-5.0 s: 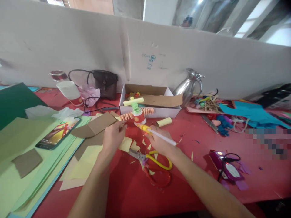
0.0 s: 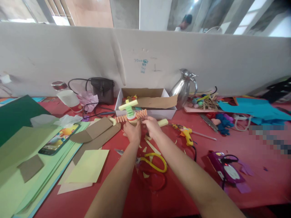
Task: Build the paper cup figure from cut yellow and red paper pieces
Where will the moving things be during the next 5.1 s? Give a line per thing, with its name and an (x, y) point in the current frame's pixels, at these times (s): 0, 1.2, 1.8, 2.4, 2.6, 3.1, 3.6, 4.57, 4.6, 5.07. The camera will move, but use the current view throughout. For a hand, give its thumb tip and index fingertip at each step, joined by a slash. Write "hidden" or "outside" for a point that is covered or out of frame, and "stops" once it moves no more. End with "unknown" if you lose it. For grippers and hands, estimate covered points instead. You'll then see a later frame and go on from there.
scissors with yellow and red handles: (140, 161) (140, 161) (140, 161) (140, 161) (140, 161) (140, 163) (144, 162) (152, 153) stops
small yellow paper claw cutout: (130, 150) (130, 150) (130, 150) (130, 150) (130, 150) (130, 150) (130, 150) (125, 154) (125, 154) (138, 140)
left hand: (138, 120)/(132, 122) (136, 126)/(131, 121) (125, 132)/(124, 125) (145, 140)/(152, 135) (151, 141)/(156, 134) (70, 182)/(71, 177) (107, 161)/(111, 157) (123, 153)/(123, 154) (123, 153)/(123, 155) (139, 141)/(137, 143)
right hand: (143, 123)/(141, 118) (142, 127)/(141, 130) (161, 135)/(159, 136) (168, 151)/(163, 146) (176, 152)/(171, 149) (161, 174)/(153, 163) (162, 178)/(153, 162) (170, 159)/(164, 153) (172, 155)/(167, 150) (184, 136)/(184, 134)

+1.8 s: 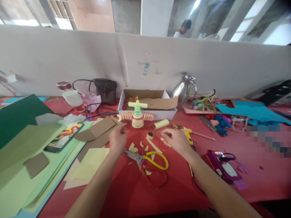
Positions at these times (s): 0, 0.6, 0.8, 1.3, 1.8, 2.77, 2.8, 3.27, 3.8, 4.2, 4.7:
yellow hot glue gun: (187, 133) (187, 133) (187, 133) (187, 133) (187, 133) (187, 133) (187, 133) (185, 131) (173, 118) (171, 120) (170, 119)
scissors with yellow and red handles: (143, 159) (143, 159) (143, 159) (142, 160) (146, 160) (154, 151) stops
small yellow paper claw cutout: (133, 148) (133, 148) (133, 148) (133, 148) (133, 148) (128, 152) (128, 152) (142, 138) (147, 121) (150, 119) (149, 118)
left hand: (127, 130)/(127, 124) (147, 139)/(153, 134) (153, 140)/(158, 133) (76, 177)/(77, 172) (111, 157)/(115, 154) (125, 151)/(125, 152) (125, 151)/(125, 153) (142, 139)/(140, 141) (140, 127)/(144, 129) (144, 125)/(146, 127) (143, 122)/(147, 125)
right hand: (163, 134)/(160, 135) (169, 149)/(164, 145) (177, 150)/(172, 148) (163, 171)/(155, 160) (163, 174)/(155, 160) (172, 156)/(166, 151) (173, 153)/(168, 148) (184, 135)/(184, 134) (168, 123)/(167, 120) (167, 119)/(166, 123) (167, 118)/(163, 121)

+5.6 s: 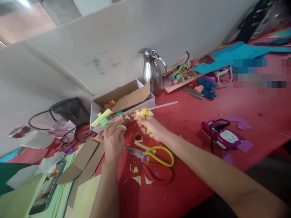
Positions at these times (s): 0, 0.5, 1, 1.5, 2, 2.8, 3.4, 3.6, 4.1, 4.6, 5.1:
yellow hot glue gun: (142, 114) (142, 113) (142, 114) (178, 110) (179, 112) stops
small yellow paper claw cutout: (122, 127) (122, 127) (121, 127) (128, 130) (130, 127) (129, 115) (127, 117) (126, 117) (127, 120) (127, 119) (126, 117)
left hand: (121, 131)/(125, 131) (121, 131)/(126, 131) (120, 131)/(125, 131) (127, 132)/(125, 126) (122, 131)/(118, 126) (113, 134)/(112, 141) (113, 135)/(112, 136) (112, 135)/(112, 137) (115, 141)/(115, 146) (110, 136)/(113, 135) (121, 125)/(123, 116)
right hand: (138, 118)/(138, 121) (137, 117)/(139, 119) (137, 118)/(137, 121) (173, 112)/(173, 110) (132, 126)/(132, 126) (129, 116)/(128, 117) (127, 118)/(126, 120) (127, 119)/(125, 120) (137, 121)/(133, 117) (127, 123)/(129, 120) (127, 119)/(125, 120)

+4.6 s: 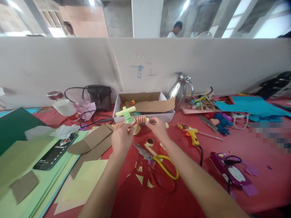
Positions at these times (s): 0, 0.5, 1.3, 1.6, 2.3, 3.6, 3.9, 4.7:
small yellow paper claw cutout: (147, 120) (148, 117) (146, 117) (147, 118) (145, 118) (149, 121) (149, 122) (153, 127)
left hand: (132, 127)/(133, 127) (141, 122)/(145, 116) (142, 120)/(146, 116) (142, 120)/(146, 116) (143, 119)/(145, 116) (130, 134)/(126, 132) (136, 130)/(131, 129) (140, 133)/(133, 130)
right hand: (147, 123)/(149, 121) (148, 119)/(146, 120) (147, 120)/(145, 119) (148, 121)/(146, 120) (148, 122)/(143, 122) (162, 131)/(159, 130) (163, 140)/(161, 139) (159, 143)/(155, 143)

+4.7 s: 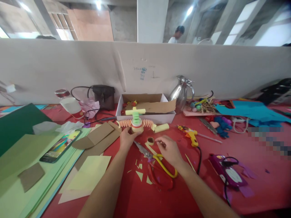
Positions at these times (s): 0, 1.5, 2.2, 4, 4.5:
paper cup figure with spring arms: (136, 122) (126, 120) (124, 119) (135, 122) (134, 122)
curved yellow paper strip: (138, 130) (129, 128) (127, 128) (136, 130) (135, 130)
small yellow paper claw cutout: (154, 127) (148, 123) (146, 122) (153, 126) (153, 125)
small yellow paper ring: (151, 141) hidden (162, 139) hidden hidden
left hand: (141, 132)/(135, 129) (132, 132)/(125, 127) (131, 130)/(124, 126) (140, 132)/(134, 128) (139, 132)/(132, 127)
right hand: (159, 142)/(155, 142) (156, 146)/(149, 142) (168, 144)/(167, 139) (139, 137)/(140, 133) (139, 135)/(138, 135)

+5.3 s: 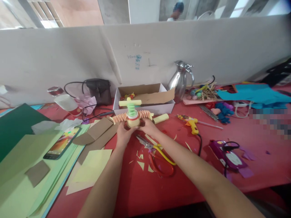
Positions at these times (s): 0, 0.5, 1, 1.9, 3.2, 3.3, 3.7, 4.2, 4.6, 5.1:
right hand: (135, 128)/(135, 120) (135, 127)/(136, 119) (135, 129)/(137, 121) (139, 130)/(137, 123) (156, 134)/(153, 133) (157, 134)/(153, 133) (156, 134)/(153, 133) (140, 130)/(140, 118) (140, 129)/(138, 119) (141, 131)/(136, 126)

